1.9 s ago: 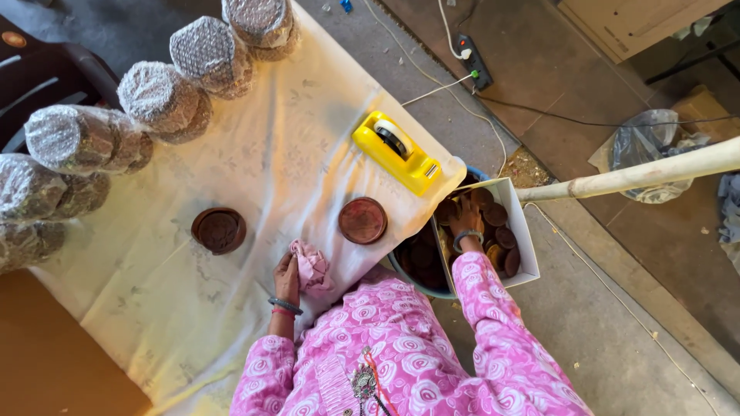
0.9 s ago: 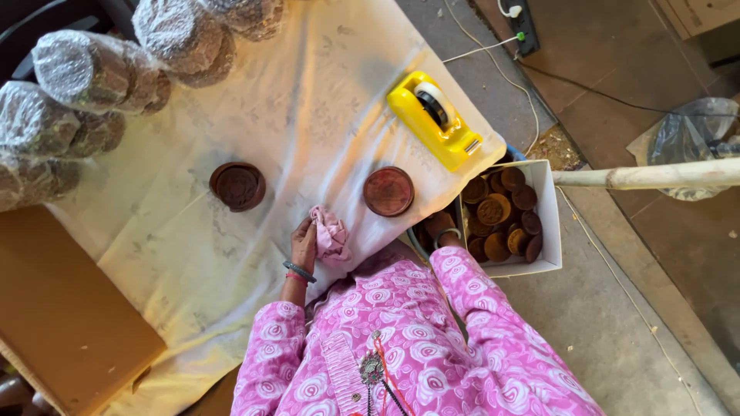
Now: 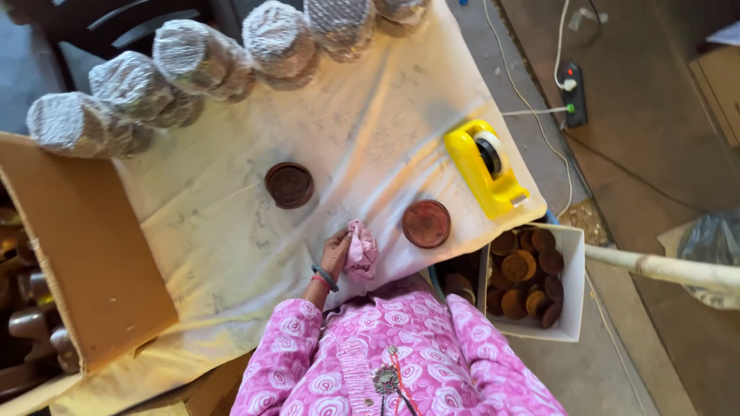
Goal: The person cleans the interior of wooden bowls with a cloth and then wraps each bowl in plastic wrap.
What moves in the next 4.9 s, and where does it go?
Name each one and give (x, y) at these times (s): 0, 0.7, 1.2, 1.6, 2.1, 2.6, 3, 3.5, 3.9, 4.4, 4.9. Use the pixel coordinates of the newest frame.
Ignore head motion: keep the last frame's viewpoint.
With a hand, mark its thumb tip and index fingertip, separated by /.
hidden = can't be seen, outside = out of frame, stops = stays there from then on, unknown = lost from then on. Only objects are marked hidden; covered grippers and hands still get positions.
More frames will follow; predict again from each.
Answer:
pink cloth: (361, 250) (369, 247) (369, 214) (422, 232) (381, 206) (263, 239) (249, 249) (257, 243) (278, 227) (292, 216) (294, 217)
small round wooden coaster: hidden (379, 177) (364, 177) (369, 181) (313, 216) (256, 223) (234, 230) (237, 228) (242, 229) (271, 229) (270, 203)
left hand: (351, 233)/(358, 228) (363, 230)/(370, 229) (362, 211)/(376, 225) (377, 191)/(383, 164) (328, 208)/(324, 195) (249, 214)/(272, 196) (225, 217)/(245, 196) (224, 213)/(239, 201) (228, 220)/(241, 217) (265, 214)/(265, 207) (261, 205)/(272, 210)
right hand: (448, 280)/(448, 281) (393, 187)/(389, 174) (364, 233)/(355, 206) (415, 237)/(422, 219) (378, 210)/(383, 189) (277, 248)/(250, 235) (260, 257)/(232, 246) (267, 254)/(252, 238) (266, 218)/(267, 218) (280, 221)/(270, 209) (282, 214)/(282, 207)

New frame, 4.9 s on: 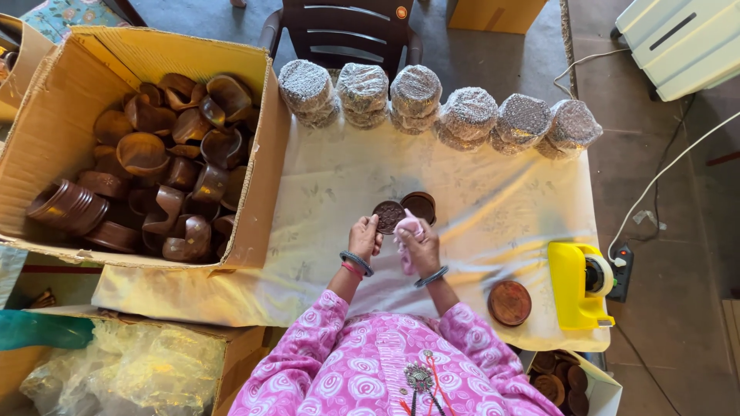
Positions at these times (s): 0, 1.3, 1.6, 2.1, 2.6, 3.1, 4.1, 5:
pink cloth: (407, 237) (370, 233) (387, 223) (394, 214) (439, 292) (439, 291) (483, 250) (485, 253)
small round wooden coaster: (388, 216) hidden (371, 229) (379, 232) (406, 217) stops
left hand: (374, 214)/(378, 223) (359, 217)/(387, 212) (354, 210)/(380, 201) (372, 214)/(386, 204) (397, 209)/(393, 204) (395, 217)/(395, 211) (381, 261)/(387, 260) (368, 313)/(370, 308)
right hand: (401, 229)/(403, 224) (364, 242)/(372, 218) (379, 229)/(390, 211) (385, 219)/(396, 201) (433, 282)/(440, 282) (436, 280)/(445, 282) (480, 260)/(502, 240) (410, 252)/(424, 227)

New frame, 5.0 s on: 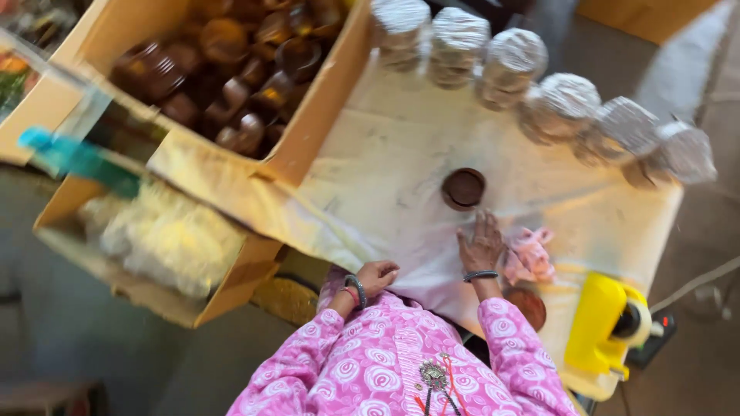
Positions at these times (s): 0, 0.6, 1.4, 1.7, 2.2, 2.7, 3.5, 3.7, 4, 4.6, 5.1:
pink cloth: (528, 255) (528, 255) (528, 255) (528, 255) (528, 255) (528, 255) (516, 244) (518, 244) (422, 207) (407, 204) (411, 220)
small round wooden coaster: hidden hidden hidden hidden hidden (562, 390) (423, 213) (427, 207) (424, 201) (417, 189) (423, 188)
left hand: (396, 274)/(398, 269) (349, 239)/(351, 236) (434, 226)/(437, 230) (433, 230)/(435, 231) (422, 225)/(424, 227) (423, 225)/(425, 228) (413, 183)/(445, 190) (414, 178)/(445, 182) (423, 182)/(449, 186) (406, 171)/(426, 167) (410, 169)/(424, 160)
right hand: (457, 230)/(480, 209) (453, 252)/(469, 236) (482, 375)/(486, 377) (527, 398)/(528, 398) (535, 368)/(543, 378) (556, 391)/(568, 399) (510, 257)/(522, 225) (524, 246)/(536, 235) (424, 211)/(441, 190) (411, 206)/(420, 184) (418, 218)/(420, 204)

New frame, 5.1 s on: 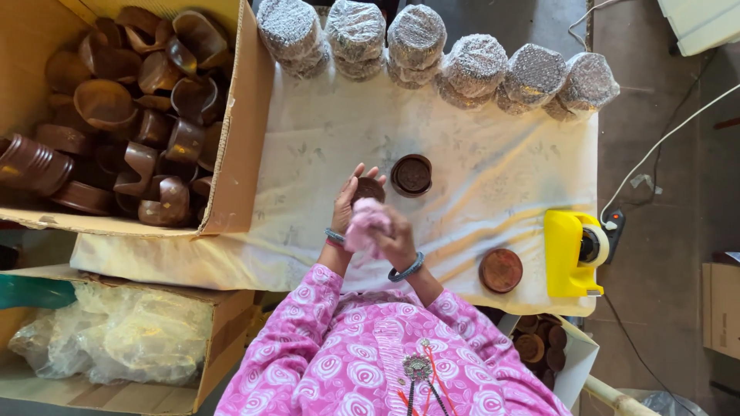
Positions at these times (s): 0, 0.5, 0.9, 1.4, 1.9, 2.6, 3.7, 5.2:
pink cloth: (367, 226) (387, 190) (381, 227) (400, 196) (413, 203) (413, 245) (482, 220) (482, 220)
small round wooden coaster: (369, 193) (378, 210) (371, 200) (392, 207) (387, 210) (385, 217) (416, 185) (399, 187)
left hand: (349, 177)/(362, 164) (369, 184)/(377, 183) (359, 178)/(369, 182) (370, 182)/(399, 183) (369, 186)/(378, 190) (366, 193)/(371, 183) (343, 232)/(348, 229) (321, 251)/(328, 248)
right hand: (370, 226)/(368, 212) (388, 179)/(388, 169) (381, 237)/(384, 215) (394, 199)/(407, 178) (418, 196)/(418, 189) (413, 248)/(418, 225) (431, 183)/(434, 179) (404, 211)/(416, 165)

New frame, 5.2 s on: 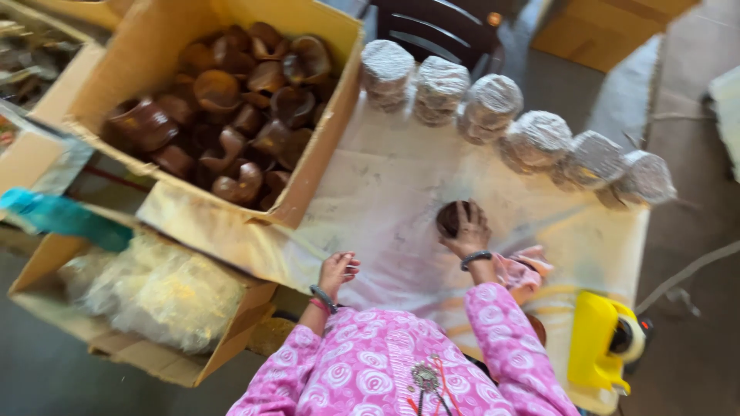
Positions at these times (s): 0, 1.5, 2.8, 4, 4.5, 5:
clear bubble wrap sheet: hidden (183, 262) (429, 233) (423, 230) (425, 253) (432, 240)
clear bubble wrap sheet: hidden (148, 257) (315, 248) (123, 268) hidden hidden
left hand: (348, 254)/(354, 254) (170, 270)/(171, 258) (312, 221)/(316, 208) (163, 285)/(161, 276) unknown
right hand: (435, 239)/(458, 199) (441, 253)/(458, 241) (452, 246)/(442, 237) (428, 262)/(429, 241) (430, 269)/(432, 261) (436, 262)/(430, 250)

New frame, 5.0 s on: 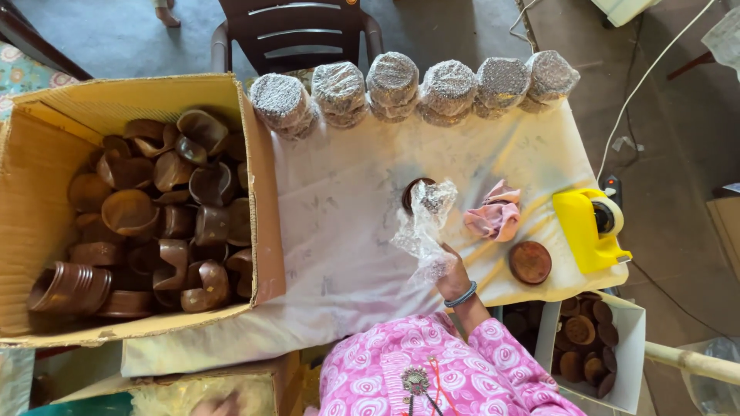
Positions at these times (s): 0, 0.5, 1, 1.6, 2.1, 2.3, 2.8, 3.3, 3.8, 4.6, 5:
clear bubble wrap sheet: (424, 229) (421, 220) (436, 237) (435, 222) (437, 219) (437, 209) (425, 209) (425, 208) (410, 227) (426, 195) (422, 193)
right hand: (439, 246)/(428, 238) (440, 261)/(432, 247) (474, 241)/(470, 239) (486, 238)/(483, 221) (484, 224)/(480, 226) (489, 218)/(486, 218) (467, 214)/(470, 215) (480, 220)/(485, 210) (454, 278)/(460, 263) (462, 224)/(457, 224) (462, 224)/(456, 224)

